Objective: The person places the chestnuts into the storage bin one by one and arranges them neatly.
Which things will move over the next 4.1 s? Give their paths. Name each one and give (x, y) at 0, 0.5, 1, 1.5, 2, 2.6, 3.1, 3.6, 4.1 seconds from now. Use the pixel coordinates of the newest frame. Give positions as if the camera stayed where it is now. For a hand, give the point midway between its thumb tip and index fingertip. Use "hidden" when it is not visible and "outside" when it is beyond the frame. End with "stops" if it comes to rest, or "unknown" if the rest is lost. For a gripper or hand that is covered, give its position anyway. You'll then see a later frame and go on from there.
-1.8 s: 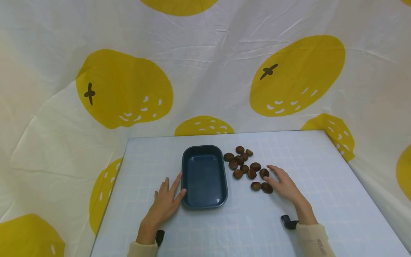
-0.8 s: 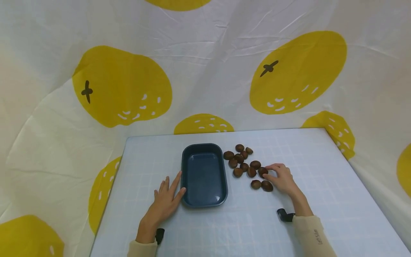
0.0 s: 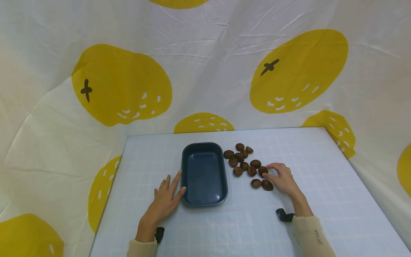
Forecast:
brown chestnut: (263, 171) (264, 170) (259, 167) (247, 163) (234, 160) (212, 156) (200, 155) (197, 156) (207, 162)
right hand: (265, 172) (266, 170) (260, 166) (248, 163) (234, 160) (212, 155) (200, 155) stops

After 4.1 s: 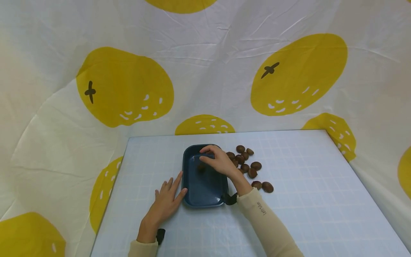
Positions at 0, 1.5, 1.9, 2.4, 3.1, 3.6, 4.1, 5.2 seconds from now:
brown chestnut: (268, 187) (268, 187) (268, 187) (268, 187) (268, 187) (268, 186) (268, 184) (253, 173)
right hand: (199, 156) (252, 173) (268, 179) (270, 188) (269, 189) (270, 189) (270, 186) (252, 174)

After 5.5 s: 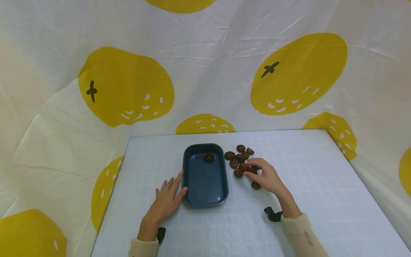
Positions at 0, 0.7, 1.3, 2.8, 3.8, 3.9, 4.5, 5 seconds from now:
brown chestnut: (244, 168) (224, 162) (209, 157) (194, 174) stops
right hand: (245, 170) (224, 164) (209, 160) (199, 156) (240, 156) (246, 156) (261, 160) (259, 164)

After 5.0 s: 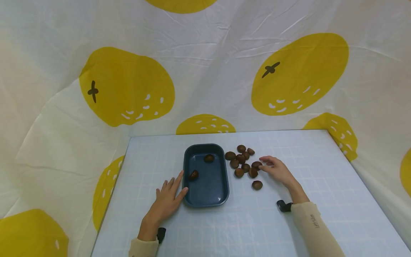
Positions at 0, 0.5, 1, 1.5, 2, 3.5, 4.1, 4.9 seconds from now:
brown chestnut: (256, 166) (257, 165) (256, 165) (257, 165) (256, 164) (236, 155) (222, 152) (205, 151)
right hand: (260, 164) (259, 166) (258, 167) (259, 167) (258, 166) (238, 158) (224, 155) (206, 152)

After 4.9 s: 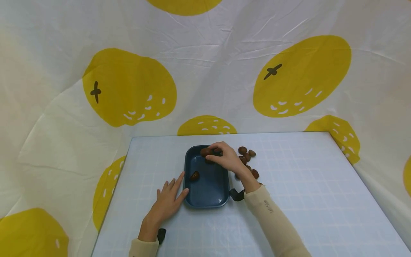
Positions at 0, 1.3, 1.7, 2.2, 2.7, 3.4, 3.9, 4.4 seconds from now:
brown chestnut: (206, 152) (206, 196) stops
right hand: (207, 153) (212, 154) (233, 156) (254, 169) (263, 185) (260, 189) stops

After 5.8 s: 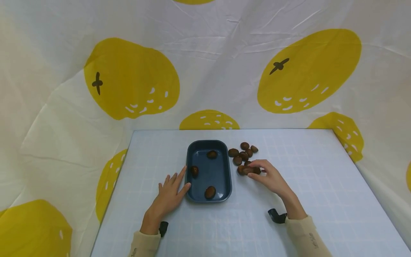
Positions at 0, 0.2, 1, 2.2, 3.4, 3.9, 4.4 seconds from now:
brown chestnut: (248, 170) (241, 167) (216, 154) (200, 164) stops
right hand: (248, 171) (242, 168) (215, 157) (205, 154) (247, 155) (258, 164) (257, 168)

